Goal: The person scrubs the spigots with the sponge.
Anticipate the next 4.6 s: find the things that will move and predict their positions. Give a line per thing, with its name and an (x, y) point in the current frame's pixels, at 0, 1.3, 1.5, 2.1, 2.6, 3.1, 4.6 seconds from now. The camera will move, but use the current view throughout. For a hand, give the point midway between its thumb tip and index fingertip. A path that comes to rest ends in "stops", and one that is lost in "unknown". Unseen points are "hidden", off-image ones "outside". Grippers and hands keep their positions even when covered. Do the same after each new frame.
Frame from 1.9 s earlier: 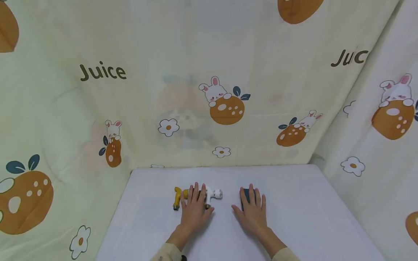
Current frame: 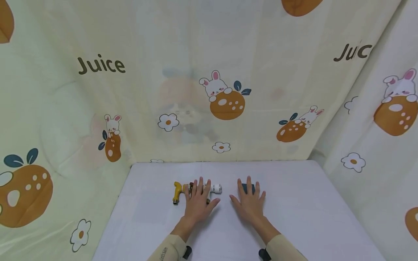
white spigot: (214, 189) (214, 189) (214, 189) (215, 191) (216, 190) (217, 189) (223, 194)
pink and dark green sponge: (248, 189) (244, 188) (241, 186) (240, 184) (234, 184) (227, 186) (228, 179)
left hand: (221, 187) (230, 190) (230, 190) (231, 194) (230, 191) (222, 180) (230, 187)
right hand: (241, 186) (244, 185) (242, 183) (241, 181) (237, 181) (231, 181) (231, 176)

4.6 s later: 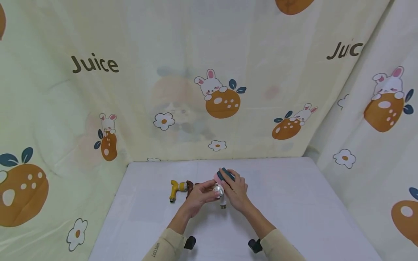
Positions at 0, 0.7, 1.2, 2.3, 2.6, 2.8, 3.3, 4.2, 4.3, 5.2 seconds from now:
white spigot: (219, 191) (211, 185) (210, 180) (218, 189) (218, 189) (219, 189) (218, 188) (217, 188) (218, 188) (217, 185)
pink and dark green sponge: (224, 176) (222, 182) (220, 183) (221, 183) (223, 183) (224, 184) (229, 185) (224, 185) (225, 184) (234, 186)
left hand: (226, 184) (218, 180) (221, 181) (226, 185) (227, 187) (227, 187) (224, 185) (225, 183) (226, 185) (223, 181)
right hand: (227, 173) (229, 179) (224, 181) (228, 177) (230, 178) (232, 179) (236, 179) (230, 180) (231, 179) (240, 180)

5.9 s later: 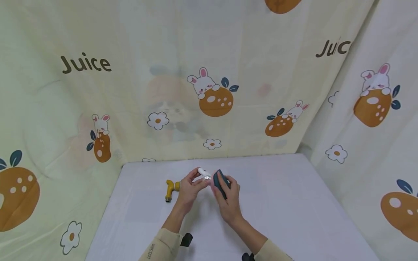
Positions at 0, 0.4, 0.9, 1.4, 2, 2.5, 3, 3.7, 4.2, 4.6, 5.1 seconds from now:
white spigot: (205, 176) (205, 177) (207, 181) (205, 183) (203, 177) (205, 180) (208, 186) (209, 188) (212, 189) (214, 191) (217, 189)
pink and dark green sponge: (219, 182) (219, 181) (220, 182) (223, 187) (211, 186) (215, 182) (220, 180) (223, 180) (227, 177) (228, 178) (229, 181)
left hand: (213, 172) (213, 173) (214, 176) (211, 176) (211, 173) (215, 180) (217, 180) (218, 183) (220, 185) (222, 188) (225, 191)
right hand: (223, 179) (221, 177) (222, 181) (227, 183) (218, 186) (219, 182) (222, 181) (227, 181) (230, 177) stops

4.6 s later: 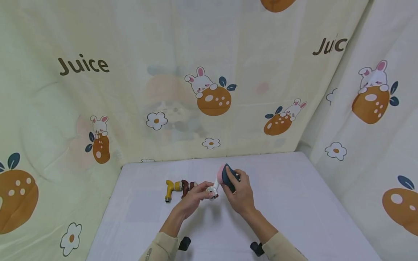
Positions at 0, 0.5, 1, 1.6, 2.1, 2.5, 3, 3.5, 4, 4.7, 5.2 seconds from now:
white spigot: (214, 190) (216, 188) (217, 190) (218, 192) (217, 188) (212, 187) (208, 180) (212, 182) (212, 183) (215, 187) (216, 187)
pink and dark green sponge: (227, 177) (228, 180) (226, 183) (225, 184) (226, 190) (228, 187) (220, 191) (219, 189) (219, 187) (223, 184) (225, 187)
left hand: (222, 188) (224, 191) (226, 186) (226, 189) (225, 186) (220, 184) (217, 179) (220, 180) stops
right hand: (230, 174) (231, 174) (229, 177) (228, 179) (228, 184) (231, 180) (224, 184) (224, 182) (224, 180) (227, 178) (232, 180)

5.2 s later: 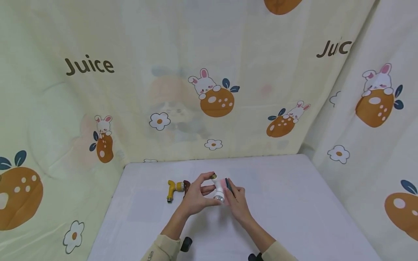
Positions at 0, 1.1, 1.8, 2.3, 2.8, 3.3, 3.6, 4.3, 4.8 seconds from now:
white spigot: (218, 188) (197, 179) (198, 181) (201, 184) (202, 187) (199, 183) (199, 181) (207, 186) (206, 185)
pink and dark green sponge: (227, 188) (208, 178) (207, 175) (208, 175) (209, 177) (211, 180) (206, 183) (213, 179) (214, 179)
left hand: (224, 184) (205, 175) (209, 177) (210, 178) (209, 177) (207, 178) (209, 180) (214, 183) (214, 182)
right hand: (234, 181) (213, 176) (213, 173) (213, 172) (213, 171) (213, 176) (211, 178) (218, 171) (219, 173)

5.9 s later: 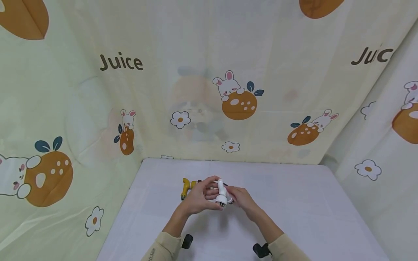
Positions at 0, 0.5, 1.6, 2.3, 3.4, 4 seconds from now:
white spigot: (223, 194) (224, 198) (208, 187) (207, 190) (214, 196) (216, 202)
pink and dark green sponge: (228, 191) hidden (230, 186) (220, 184) (223, 186) (223, 186)
left hand: (228, 191) (230, 195) (215, 177) (218, 176) (224, 183) (229, 191)
right hand: (232, 187) (233, 194) (240, 174) (227, 176) (228, 180) (229, 179)

